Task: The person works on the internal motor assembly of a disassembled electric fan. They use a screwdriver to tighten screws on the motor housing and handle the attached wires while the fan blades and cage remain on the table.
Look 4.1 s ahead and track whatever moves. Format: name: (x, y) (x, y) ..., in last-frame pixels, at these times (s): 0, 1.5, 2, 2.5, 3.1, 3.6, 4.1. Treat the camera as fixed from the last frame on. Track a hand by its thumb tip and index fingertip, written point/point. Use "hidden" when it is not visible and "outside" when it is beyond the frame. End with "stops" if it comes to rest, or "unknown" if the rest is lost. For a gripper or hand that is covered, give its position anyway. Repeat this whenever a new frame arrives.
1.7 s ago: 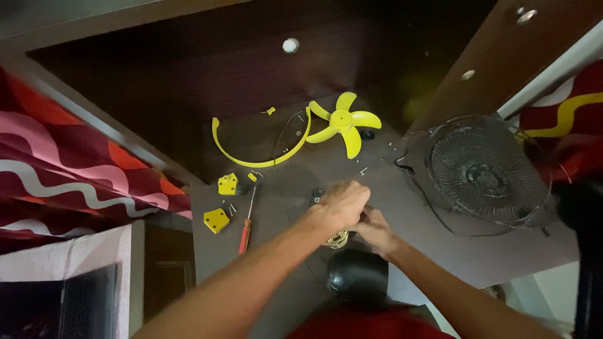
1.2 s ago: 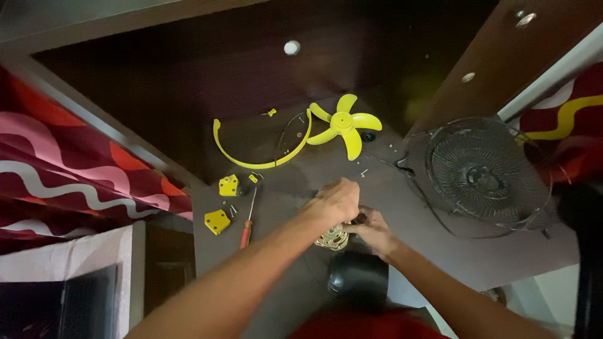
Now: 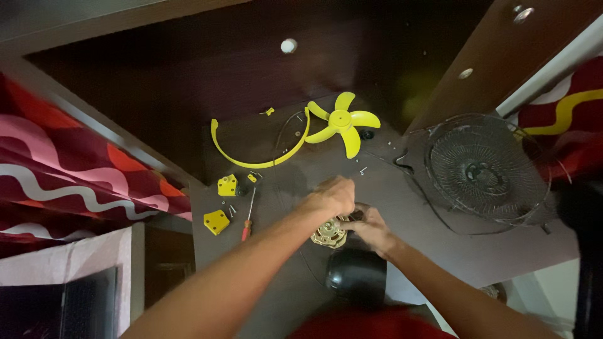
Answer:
left hand: (345, 204)/(345, 204) (343, 204)/(342, 201) (341, 211)/(348, 211) (342, 214)/(338, 210) (345, 214)/(350, 204) (351, 215)/(355, 209) (344, 213)/(339, 208)

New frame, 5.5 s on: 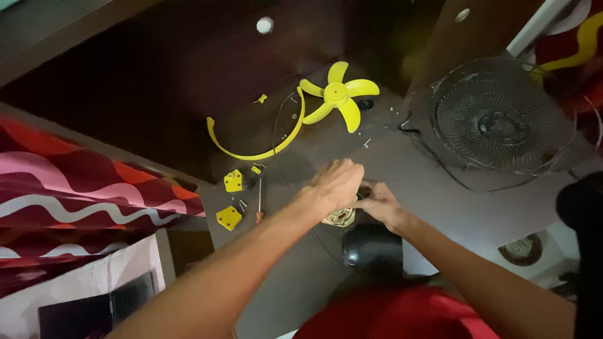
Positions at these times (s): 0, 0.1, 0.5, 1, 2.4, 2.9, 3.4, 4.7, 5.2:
left hand: (349, 190)/(352, 182) (347, 191)/(351, 182) (350, 191)/(358, 185) (343, 194)/(346, 191) (356, 196)/(354, 187) (352, 193)/(348, 187) (350, 188)/(355, 182) (341, 186)/(349, 183) (345, 176)/(337, 181)

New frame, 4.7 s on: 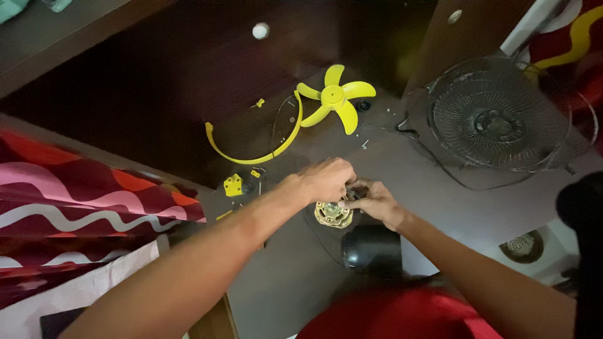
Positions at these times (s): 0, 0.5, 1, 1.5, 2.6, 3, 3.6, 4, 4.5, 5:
left hand: (337, 189)/(345, 186) (341, 179)/(334, 184) (349, 198)/(353, 192) (346, 202)/(349, 196) (340, 198)/(337, 191) (340, 197)/(337, 192) (340, 197)/(340, 187) (339, 195)/(337, 187) (339, 195)/(339, 186) (334, 186)/(339, 184)

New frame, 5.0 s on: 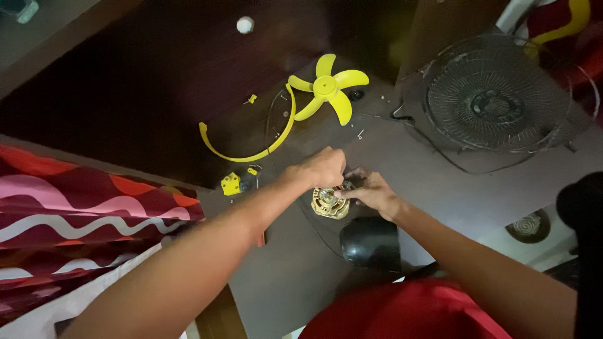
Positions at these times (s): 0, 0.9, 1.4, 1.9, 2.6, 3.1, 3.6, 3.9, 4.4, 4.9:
left hand: (332, 179)/(337, 176) (345, 174)/(343, 172) (346, 183)/(352, 177) (333, 171)/(328, 174) (333, 181)/(340, 176) (336, 175)/(332, 178) (346, 165)/(327, 168) (343, 178)/(334, 170) (340, 185)/(352, 177) (342, 187)/(341, 181)

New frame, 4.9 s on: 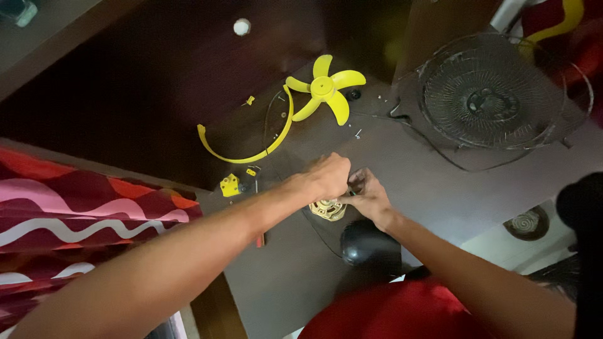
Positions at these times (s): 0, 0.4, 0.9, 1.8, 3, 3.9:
left hand: (338, 187)/(337, 181) (334, 186)/(340, 178) (342, 185)/(340, 179) (338, 189)/(336, 180) (343, 193)/(345, 190) (342, 194)/(342, 193)
right hand: (336, 199)/(350, 181) (338, 200)/(351, 182) (337, 197)/(349, 182) (336, 194)/(345, 175) (353, 125)/(360, 117) (362, 179)/(360, 175)

